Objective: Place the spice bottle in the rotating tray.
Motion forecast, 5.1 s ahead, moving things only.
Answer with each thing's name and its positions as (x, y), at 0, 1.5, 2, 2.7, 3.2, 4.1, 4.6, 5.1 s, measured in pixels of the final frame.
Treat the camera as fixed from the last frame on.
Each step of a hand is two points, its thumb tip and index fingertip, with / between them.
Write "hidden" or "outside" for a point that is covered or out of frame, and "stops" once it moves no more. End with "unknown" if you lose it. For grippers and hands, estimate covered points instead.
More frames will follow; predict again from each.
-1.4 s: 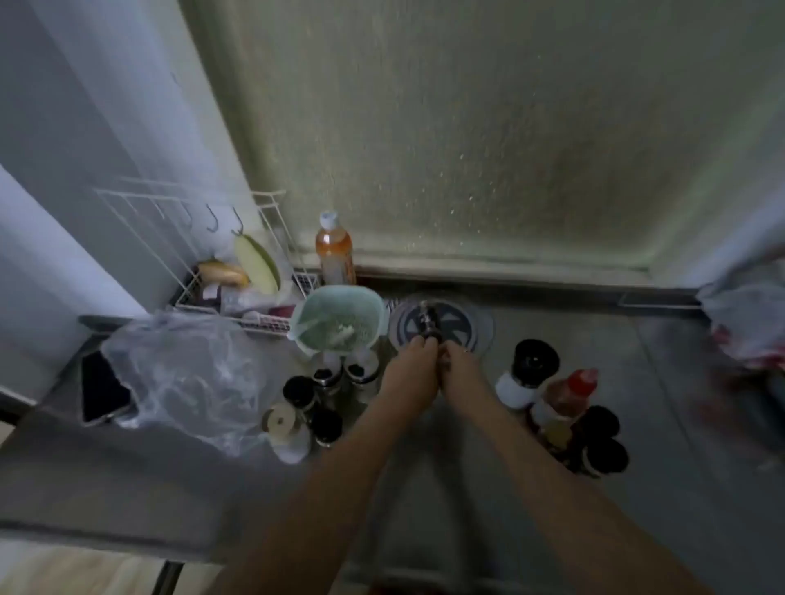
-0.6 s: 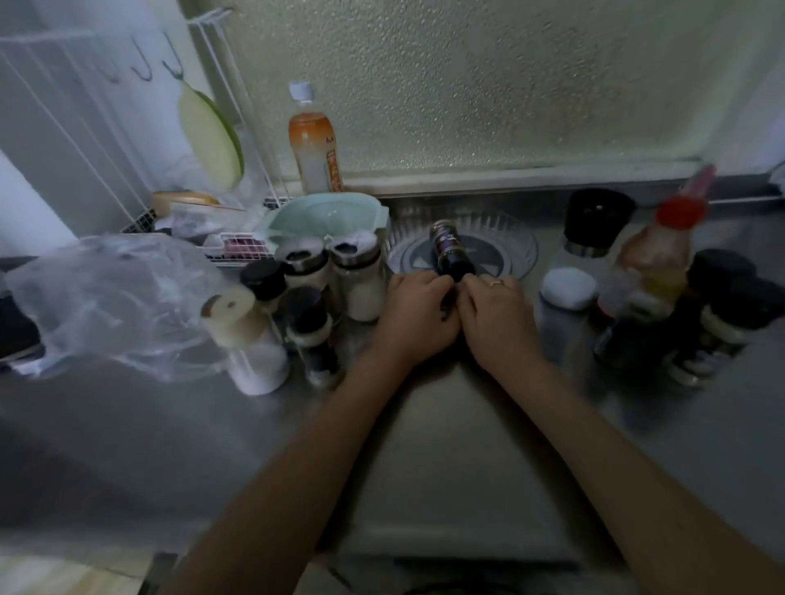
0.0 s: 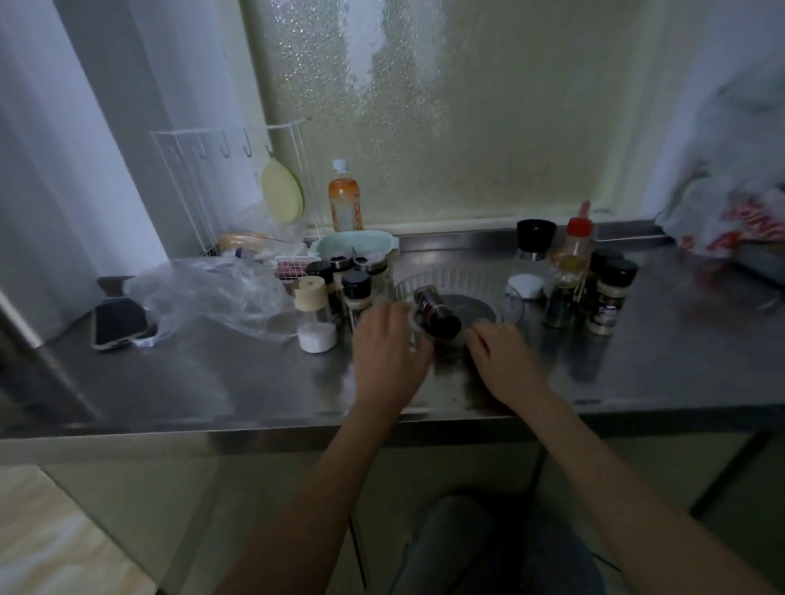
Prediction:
black-capped beige spice bottle: (610, 297) (610, 297) (596, 282) (613, 294) (533, 276) (470, 295) (454, 299) (450, 303)
steel-lidded glass shaker with white contents: (374, 277) (374, 277) (380, 275) (407, 271) (409, 273) (437, 219) stops
beige-capped salt shaker: (314, 315) (314, 315) (314, 315) (314, 315) (314, 315) (366, 271) (393, 249) (403, 248)
left hand: (416, 336)/(406, 316) (387, 274)/(384, 264) (388, 269)/(363, 252) (419, 257)/(406, 235) (397, 283)/(394, 252) (384, 277)/(344, 253) (414, 264)/(393, 242) (420, 281)/(415, 248)
right hand: (470, 331)/(479, 352) (537, 268)/(545, 261) (575, 272)/(601, 255) (597, 273)/(627, 251) (521, 267)/(545, 242) (455, 298)/(475, 274) (439, 307)/(458, 283) (440, 324)/(456, 319)

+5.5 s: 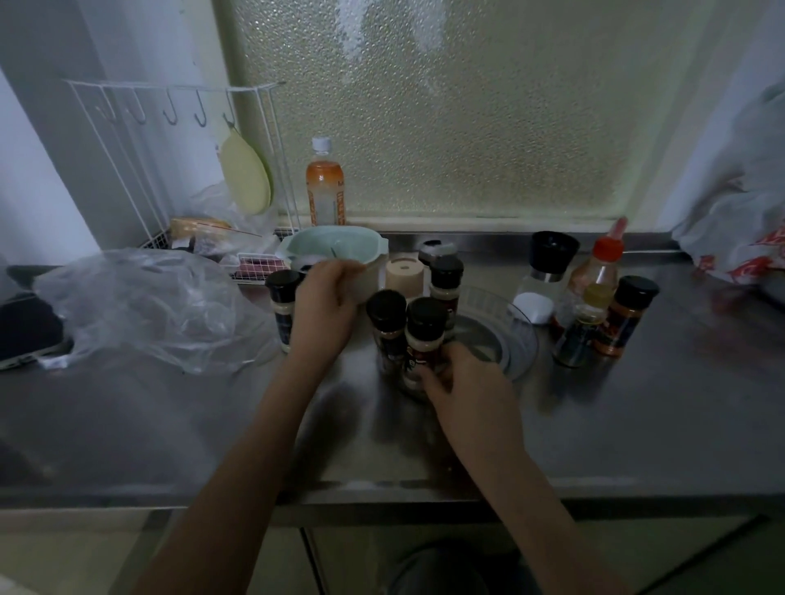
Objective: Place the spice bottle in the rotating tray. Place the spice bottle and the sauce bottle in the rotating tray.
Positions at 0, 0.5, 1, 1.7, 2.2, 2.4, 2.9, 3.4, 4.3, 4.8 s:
clear round rotating tray: (460, 343) (460, 343) (460, 343) (460, 343) (460, 343) (460, 343) (460, 343) (460, 343) (462, 357) (458, 359)
black-capped pale spice bottle: (285, 307) hidden hidden (286, 308) (295, 301) (299, 297) (344, 309) (427, 347) (438, 321) (438, 321)
black-capped beige spice bottle: (423, 341) (421, 337) (416, 340) (416, 262) stops
steel-lidded glass shaker with brown contents: (308, 267) (332, 291) (372, 290) (479, 340) (450, 343) (442, 345) (431, 347) (424, 334) (410, 308) (410, 308)
small dark bottle with yellow cap: (580, 329) (580, 329) (580, 329) (580, 329) (580, 329) (580, 329) (580, 329) (580, 329) (592, 337) (509, 339)
left hand: (349, 290)/(359, 265) (348, 269)/(313, 261) (389, 250)/(354, 227) (317, 313)/(272, 279) (323, 322)/(286, 303) (311, 323)/(281, 318) (372, 334)/(354, 323) (453, 383)/(429, 354) (417, 363)/(416, 358) (422, 368)/(421, 366)
right hand: (419, 359)/(432, 356) (408, 354)/(428, 334) (366, 346)/(399, 291) (439, 348)/(478, 320) (426, 358)/(455, 324) (420, 362)/(446, 330) (413, 302)/(418, 292) (460, 325)/(465, 299) (592, 299)/(620, 279) (479, 318)/(495, 294)

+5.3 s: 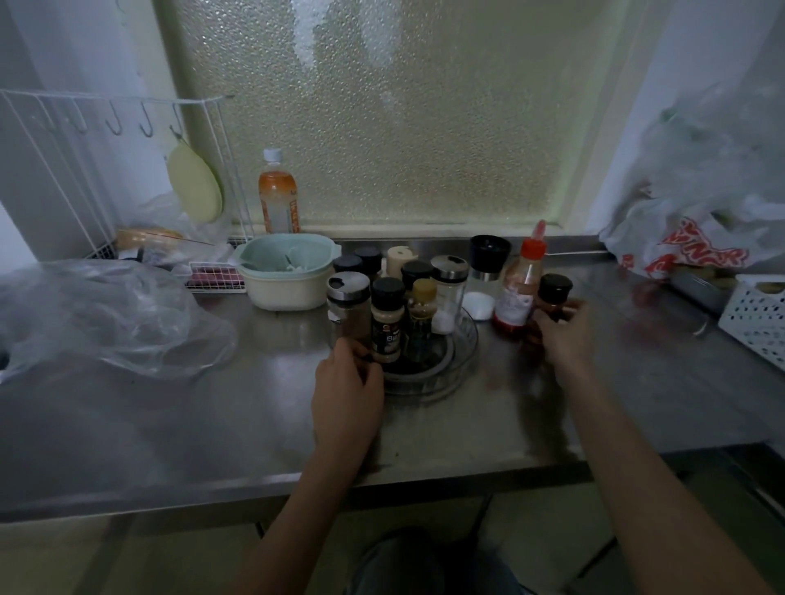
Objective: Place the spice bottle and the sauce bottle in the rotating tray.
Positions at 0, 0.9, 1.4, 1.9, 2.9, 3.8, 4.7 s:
black-capped orange spice bottle: (547, 309) (443, 316) (443, 316) (444, 323) (436, 307) (436, 307) (431, 333)
sauce bottle with red nozzle: (520, 287) (516, 284) (540, 283) (385, 303) (364, 303) (344, 296) (340, 250)
glass salt grinder with black top: (485, 276) (485, 276) (485, 276) (485, 276) (530, 302) (403, 319) (364, 316)
left hand: (369, 362)/(369, 357) (358, 360)/(348, 349) (370, 359)/(371, 348) (398, 353)/(364, 320) (369, 363)/(368, 349) (404, 359)/(373, 330) (381, 355)/(342, 325)
right hand: (529, 308)/(554, 306) (517, 276)/(525, 276) (523, 277)/(562, 266) (414, 311)/(425, 290) (497, 308)/(530, 283) (369, 329)/(411, 301) (423, 338)/(446, 311)

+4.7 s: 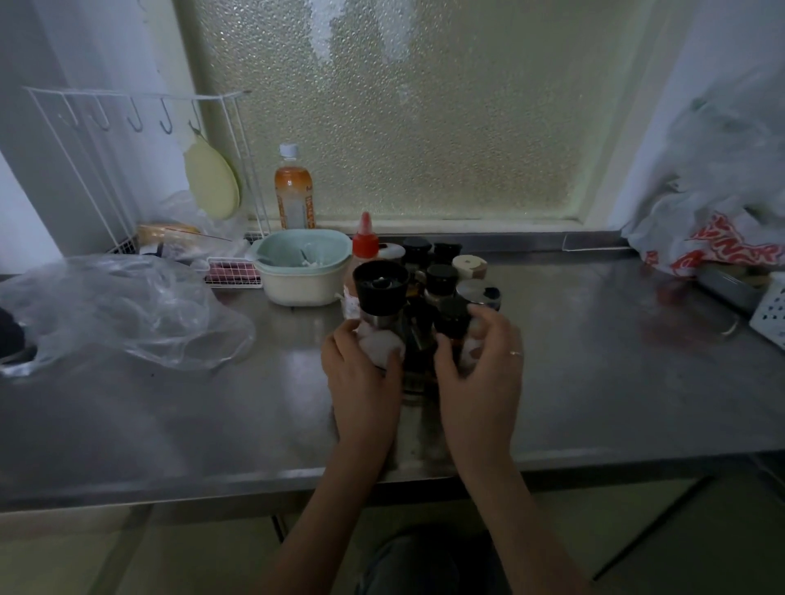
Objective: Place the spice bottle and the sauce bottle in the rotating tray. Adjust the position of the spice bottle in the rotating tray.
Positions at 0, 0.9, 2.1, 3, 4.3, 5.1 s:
black-capped orange spice bottle: (451, 331) (383, 330) (329, 335) (351, 333) (360, 331) (332, 335)
steel-lidded glass shaker with brown contents: (390, 255) (390, 255) (393, 267) (420, 344) (381, 258) (381, 258)
small dark bottle with yellow cap: (416, 301) hidden hidden hidden (396, 280) (402, 278)
glass salt grinder with black top: (380, 313) (364, 287) (364, 287) (364, 287) (364, 287) (373, 301)
left hand: (396, 352)/(358, 322) (403, 334)/(382, 321) (363, 328)/(334, 317) (390, 330)/(369, 315) (396, 334)/(380, 331) (357, 331)/(352, 334)
right hand: (440, 335)/(465, 308) (464, 225)/(456, 209) (390, 255)/(400, 210) (404, 286)/(416, 277) (405, 258)/(401, 247) (351, 295)/(377, 237)

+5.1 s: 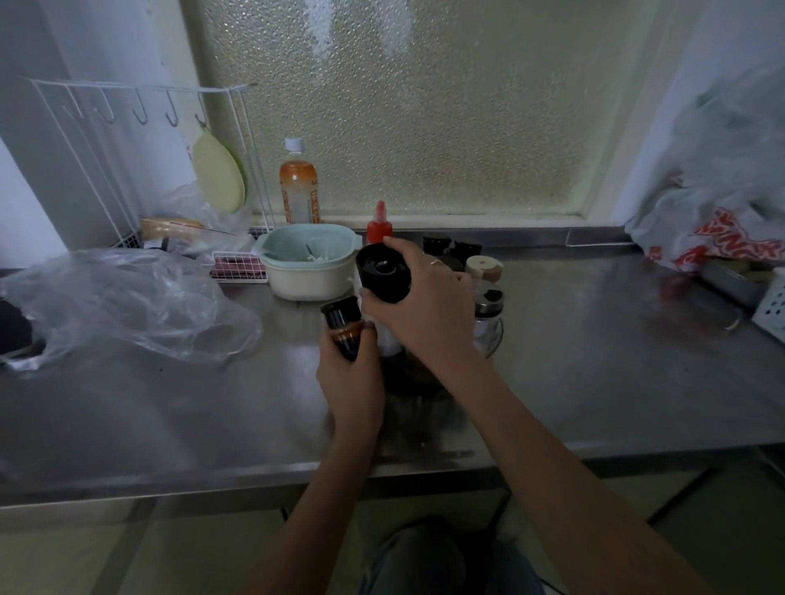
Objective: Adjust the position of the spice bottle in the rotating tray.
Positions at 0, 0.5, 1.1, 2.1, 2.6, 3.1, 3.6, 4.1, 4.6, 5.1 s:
black-capped pale spice bottle: hidden (455, 272) (455, 272) (455, 272) (455, 272) (434, 305) (453, 288) (460, 272) stops
black-capped orange spice bottle: (346, 329) (349, 328) (336, 329) (352, 324) (379, 322) (389, 330) (401, 328) (409, 326) (406, 342) (417, 361)
beige-capped salt shaker: (483, 272) (483, 290) (482, 313) (397, 293) stops
small dark bottle with yellow cap: (422, 270) (429, 269) (429, 269) (429, 269) (429, 269) (429, 269) (429, 269) (449, 261) (547, 247) (447, 310)
glass salt grinder with black top: (385, 294) (447, 239) stops
left hand: (367, 325)/(361, 328) (370, 327)/(364, 327) (356, 323)/(351, 329) (373, 323)/(357, 328) (405, 327)/(378, 318) (413, 333)/(399, 322) (427, 338)/(395, 318) (434, 338)/(405, 319) (434, 347)/(423, 343) (446, 365)/(444, 353)
right hand: (362, 289)/(386, 231) (470, 220)/(464, 216) (472, 314)/(479, 301) (411, 384)/(404, 365) (449, 365)/(430, 344) (424, 303)/(423, 281) (438, 275)/(445, 267) (438, 264)/(433, 255) (538, 193)/(556, 195) (486, 283)/(487, 284)

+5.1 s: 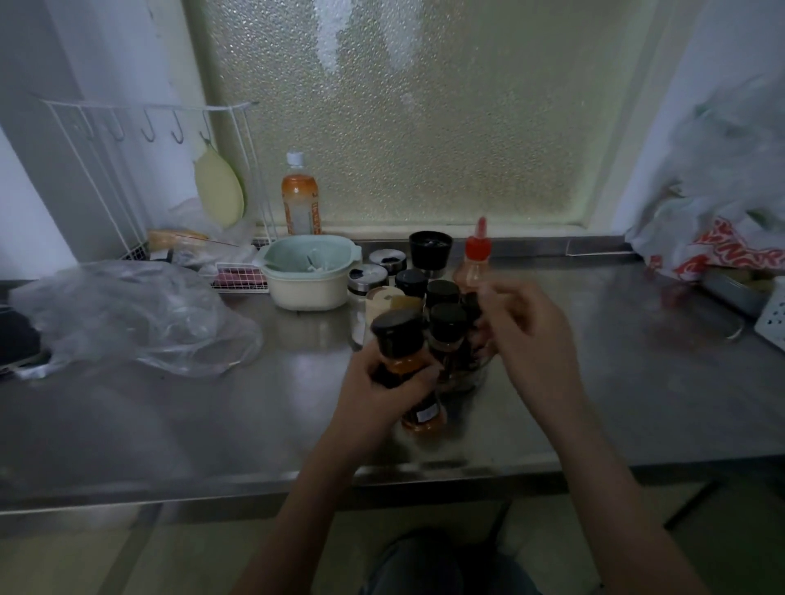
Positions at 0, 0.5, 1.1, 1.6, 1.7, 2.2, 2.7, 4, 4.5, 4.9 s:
clear round rotating tray: (427, 350) (427, 350) (427, 350) (427, 350) (427, 350) (427, 350) (427, 350) (426, 345) (424, 322) (417, 285)
black-capped orange spice bottle: (408, 371) (421, 397) (416, 394) (414, 395) (421, 393) (420, 334) (409, 331) stops
small dark bottle with yellow cap: (439, 319) (406, 343) (406, 343) (408, 338) (417, 338) (509, 335) (444, 335) (435, 311) stops
left hand: (436, 375)/(435, 363) (444, 407)/(441, 404) (437, 406)/(435, 403) (440, 403)/(445, 379) (446, 405)/(450, 376) (447, 339)/(422, 318) (416, 356)/(405, 360) (432, 392)/(422, 380) (420, 353)/(403, 349) (412, 314)/(399, 311)
right hand: (476, 293)/(478, 294) (442, 345)/(456, 354) (438, 348)/(424, 343) (424, 372)/(409, 333) (431, 373)/(410, 332) (519, 320)/(522, 307) (435, 335)/(450, 314) (442, 380)/(455, 379) (436, 349)/(449, 347) (424, 311)/(436, 309)

